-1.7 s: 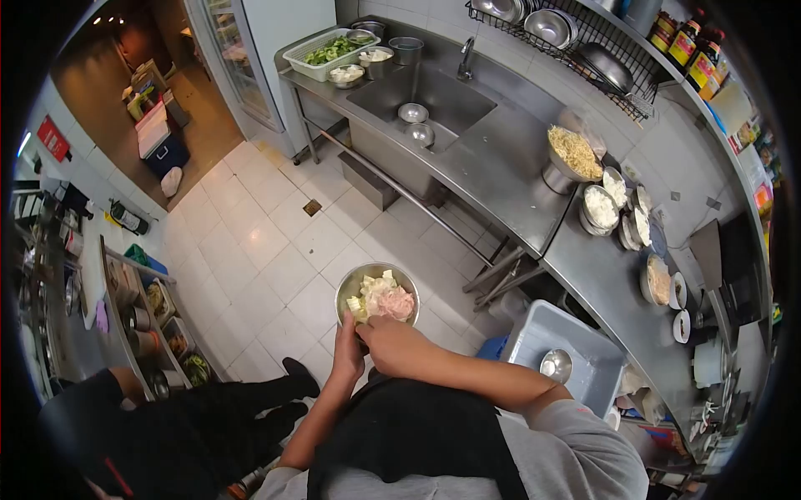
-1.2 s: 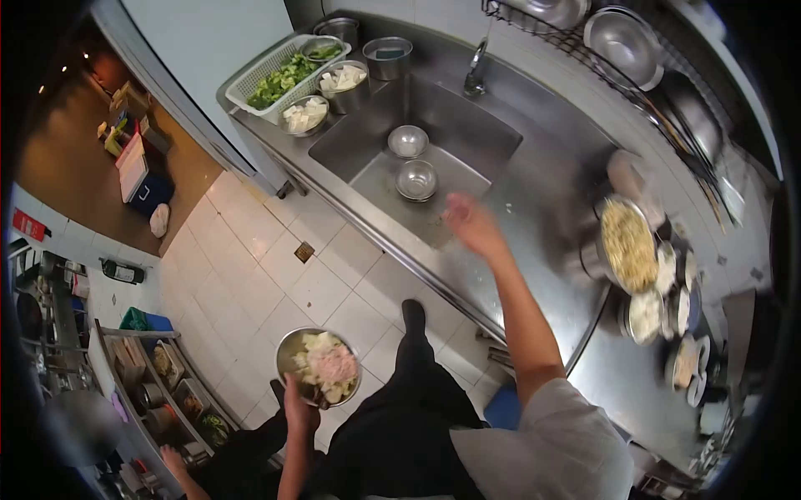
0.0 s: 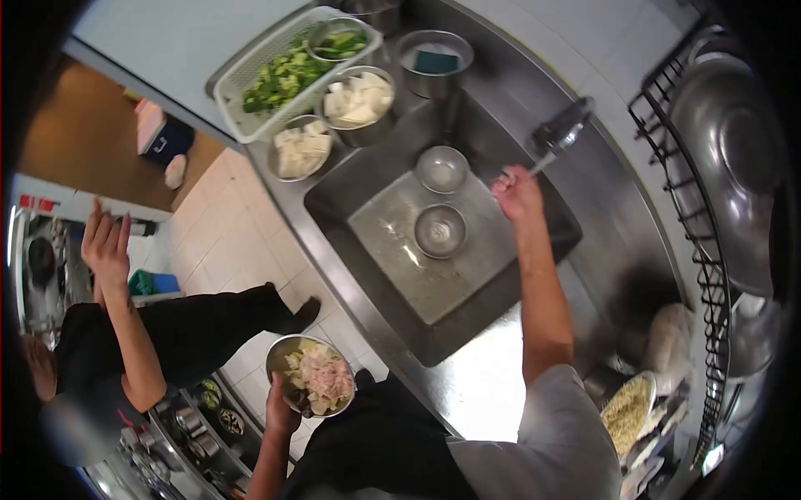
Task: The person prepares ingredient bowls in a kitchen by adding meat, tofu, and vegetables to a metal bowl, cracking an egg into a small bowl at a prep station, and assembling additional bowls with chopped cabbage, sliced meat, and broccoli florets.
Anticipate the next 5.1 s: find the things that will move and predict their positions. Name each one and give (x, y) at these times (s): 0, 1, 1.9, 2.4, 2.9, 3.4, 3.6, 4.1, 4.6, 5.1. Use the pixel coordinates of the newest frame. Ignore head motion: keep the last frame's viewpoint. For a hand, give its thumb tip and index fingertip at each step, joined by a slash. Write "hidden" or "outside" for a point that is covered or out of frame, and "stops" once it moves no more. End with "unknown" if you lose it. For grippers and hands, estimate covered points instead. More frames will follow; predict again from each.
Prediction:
metal bowl of meat and vegetables: (310, 376) (311, 385) (308, 408) (293, 426) (302, 417) (271, 412) (260, 417) (257, 409) (236, 393) (238, 379)
dark mushroom pieces: (299, 400) (296, 403) (299, 428) (291, 442) (296, 432) (271, 431) (263, 436) (260, 431) (240, 418) (239, 403)
left hand: (272, 373)/(299, 363) (278, 382)/(300, 373) (270, 412)/(295, 399) (262, 424)/(290, 425) (268, 420)/(288, 405) (245, 417)/(268, 413) (238, 424)/(259, 418) (234, 417)/(255, 410) (213, 406)/(234, 394) (212, 389)/(232, 377)
right hand: (509, 169)/(517, 178) (565, 142)/(553, 141) (512, 377)/(528, 350) (405, 443)/(411, 431) (295, 475)/(291, 472) (456, 417)/(465, 406) (417, 433)/(428, 416) (387, 390)/(397, 360) (379, 165)/(387, 135) (367, 94)/(370, 84)

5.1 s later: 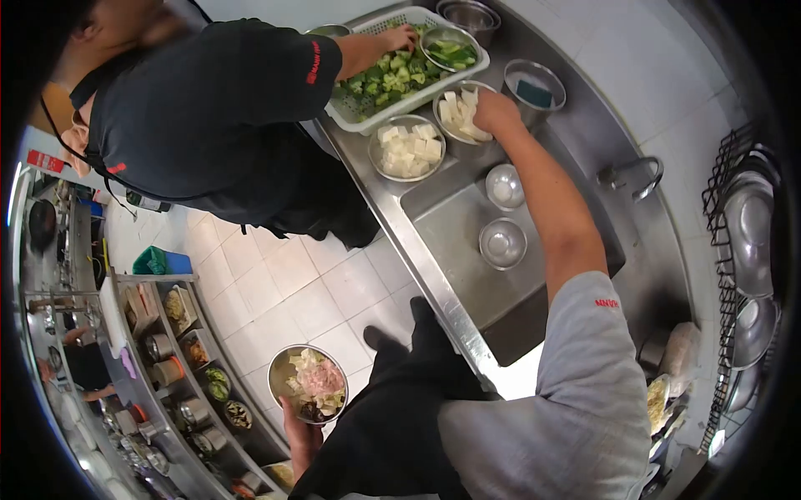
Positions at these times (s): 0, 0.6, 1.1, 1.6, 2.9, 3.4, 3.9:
metal bowl of meat and vegetables: (308, 384) (303, 375) (317, 355) (369, 300) (343, 325) (282, 350) (289, 343)
handful of white tofu slices: (471, 115) (472, 114) (477, 115) (477, 159) (327, 311) (269, 340) (275, 334)
dark mushroom pieces: (309, 410) (303, 401) (313, 384) (356, 332) hidden hidden hidden
left hand: (278, 396)/(298, 381) (274, 386)/(296, 374) (283, 365)/(303, 349) (338, 312)/(349, 310) (323, 350)/(331, 338) (275, 370)/(280, 363) (284, 364)/(292, 362)
right hand: (482, 112)/(483, 102) (479, 132)/(472, 115) (474, 123)/(477, 106) (478, 150)/(471, 139) (501, 311)/(517, 288) (496, 332)/(512, 305) (475, 249)/(486, 222)

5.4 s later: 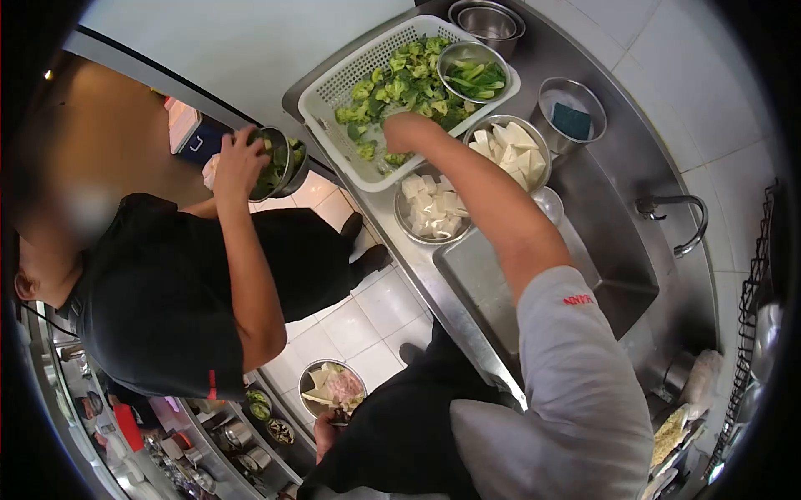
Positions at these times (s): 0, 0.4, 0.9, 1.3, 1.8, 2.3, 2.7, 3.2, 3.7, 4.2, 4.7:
metal bowl of meat and vegetables: (333, 391) (331, 395) (331, 397) (339, 385) (360, 292) (355, 278) (319, 254) (271, 246) (267, 234) stops
handful of white tofu slices: (319, 385) (317, 389) (317, 391) (323, 378) (340, 282) (333, 262) (301, 235) (262, 229) (260, 219) stops
handful of broccoli florets: (393, 147) (364, 139) (361, 140) (371, 140) (342, 240) (333, 305) (309, 263) (262, 250) (259, 238) stops
handful of broccoli florets: hidden hidden hidden hidden hidden hidden hidden (365, 99) (333, 115) (405, 51) (410, 69)
dark mushroom pieces: hidden hidden hidden hidden (358, 328) (343, 313) hidden hidden hidden hidden hidden
left hand: (329, 413)/(335, 411) (329, 415)/(335, 413) (330, 418)/(338, 414) (336, 407)/(342, 394) (342, 320)/(351, 311) (313, 283)/(343, 276) (278, 252)/(309, 248) (240, 242)/(264, 238) (239, 228)/(262, 226) stops
right hand: (399, 148)/(400, 144) (372, 128)/(373, 118) (367, 146)/(363, 126) (369, 139)/(368, 123) (349, 244)/(329, 216) (331, 263)/(327, 245) (344, 162)/(348, 151) (364, 109)/(374, 92) (340, 118)/(335, 106) (399, 59)/(413, 45) (401, 78)/(418, 72)

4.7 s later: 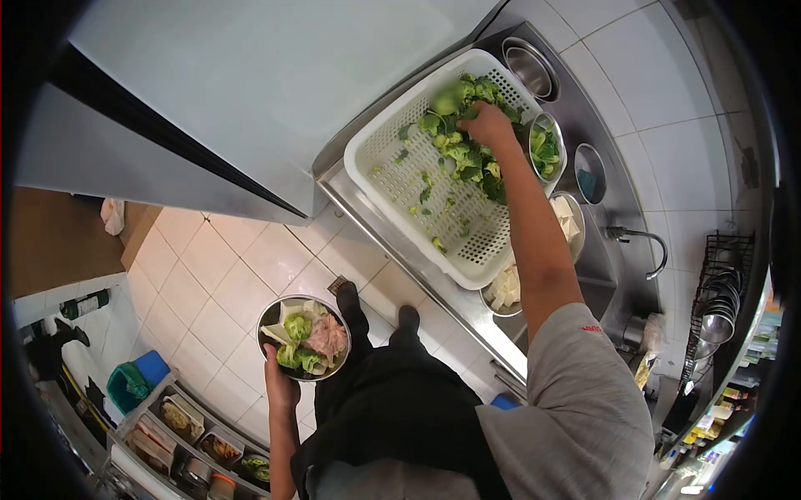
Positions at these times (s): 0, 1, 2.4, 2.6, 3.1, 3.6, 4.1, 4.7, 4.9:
metal bowl of meat and vegetables: (304, 337) (306, 337) (383, 300) (399, 322) (470, 410) (535, 461) (546, 479) outside outside
handful of white tofu slices: (283, 320) (286, 318) (376, 262) (403, 285) (489, 389) (550, 450) (559, 472) outside outside
handful of broccoli florets: (297, 346) (298, 344) (359, 305) (375, 319) (460, 405) (534, 455) (550, 472) outside outside
handful of broccoli florets: (468, 117) (444, 141) (397, 284) (429, 329) (485, 404) (544, 461) (550, 481) outside outside
left hand: (266, 345)/(285, 329) (268, 342)/(288, 327) (336, 291)/(358, 300) (358, 307)/(373, 314) (461, 398)/(459, 399) (542, 449)/(531, 450) (557, 467)/(547, 467) outside outside
right hand: (459, 128)/(473, 121) (434, 159)/(432, 143) (421, 322)/(434, 295) (412, 360)/(423, 339) (505, 452)/(519, 438) (521, 493)/(532, 485) (542, 487)/(548, 484) outside outside

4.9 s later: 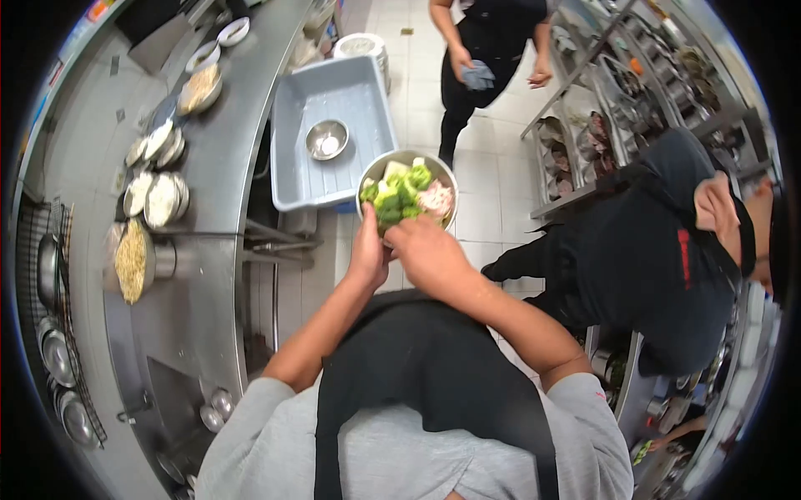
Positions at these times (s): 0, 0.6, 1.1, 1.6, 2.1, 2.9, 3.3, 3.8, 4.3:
metal bowl of meat and vegetables: (407, 197) (370, 148) (308, 129) (312, 109) (341, 43) (379, 23) outside outside outside
handful of white tofu slices: (393, 172) (357, 128) (302, 115) (304, 103) (331, 58) (379, 21) (446, 3) outside outside
handful of broccoli florets: (388, 204) (352, 155) (294, 140) (299, 123) (322, 71) (360, 28) (428, 2) outside outside
handful of broccoli florets: (414, 179) (376, 132) (315, 120) (319, 105) (342, 63) (382, 26) (446, 7) outside outside
dark mushroom pieces: hidden (363, 155) (353, 89) (337, 82) (360, 33) hidden hidden hidden hidden
left hand: (365, 205)/(395, 204) (333, 154)/(360, 155) (276, 139)/(303, 140) (280, 122)/(302, 129) (327, 61)/(324, 79) (378, 25)/(367, 28) (425, 2)/(424, 5) outside outside
right hand: (403, 252)/(399, 245) (367, 155)/(365, 148) (348, 76)/(346, 83) (332, 91)/(342, 89) (358, 34)/(367, 32) (411, 23)/(418, 25) (465, 3)/(469, 7) outside (550, 2)/(550, 2)

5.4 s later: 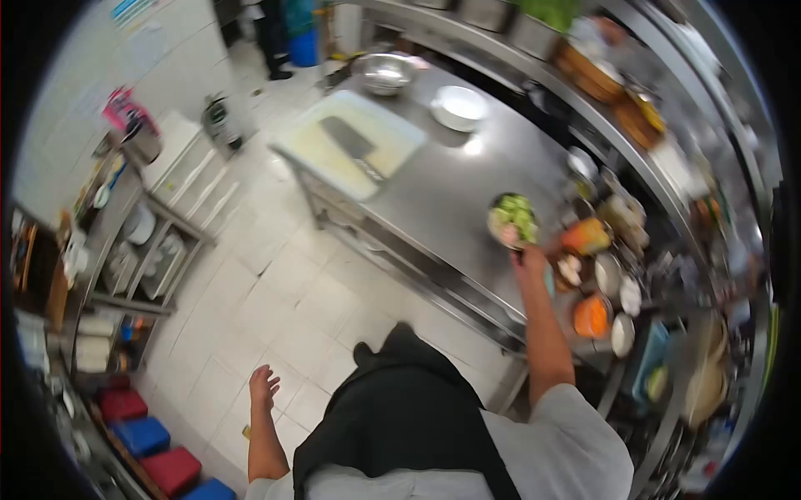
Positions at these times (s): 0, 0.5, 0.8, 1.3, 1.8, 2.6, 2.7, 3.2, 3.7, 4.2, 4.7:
metal bowl of meat and vegetables: (513, 221) (527, 168) (529, 160) stops
dark mushroom pieces: hidden hidden hidden (449, 267) (420, 429) (337, 474) (336, 477) (287, 476) (312, 486) (402, 492) (426, 476)
large white bowl: hidden hidden hidden hidden hidden hidden hidden (525, 313) (522, 343) (541, 256) (525, 188)
left hand: (267, 368)/(267, 365) (283, 384)/(286, 389) (245, 333)/(256, 346) (193, 258)/(197, 269) (232, 247)/(234, 256) (449, 332)/(452, 324) (475, 329)/(485, 315) (515, 327)/(509, 320) (512, 350)/(508, 340) (523, 273)/(519, 273) (517, 208)/(514, 206)
right hand: (525, 243)/(524, 243) (523, 188)/(524, 185) (530, 180)/(531, 181) (472, 247)/(456, 255) (445, 428)/(428, 428) (355, 485)/(343, 480) (354, 487)/(342, 483) (304, 482)/(294, 481) (328, 486)/(319, 488) (419, 484)/(409, 489) (448, 466)/(433, 475)

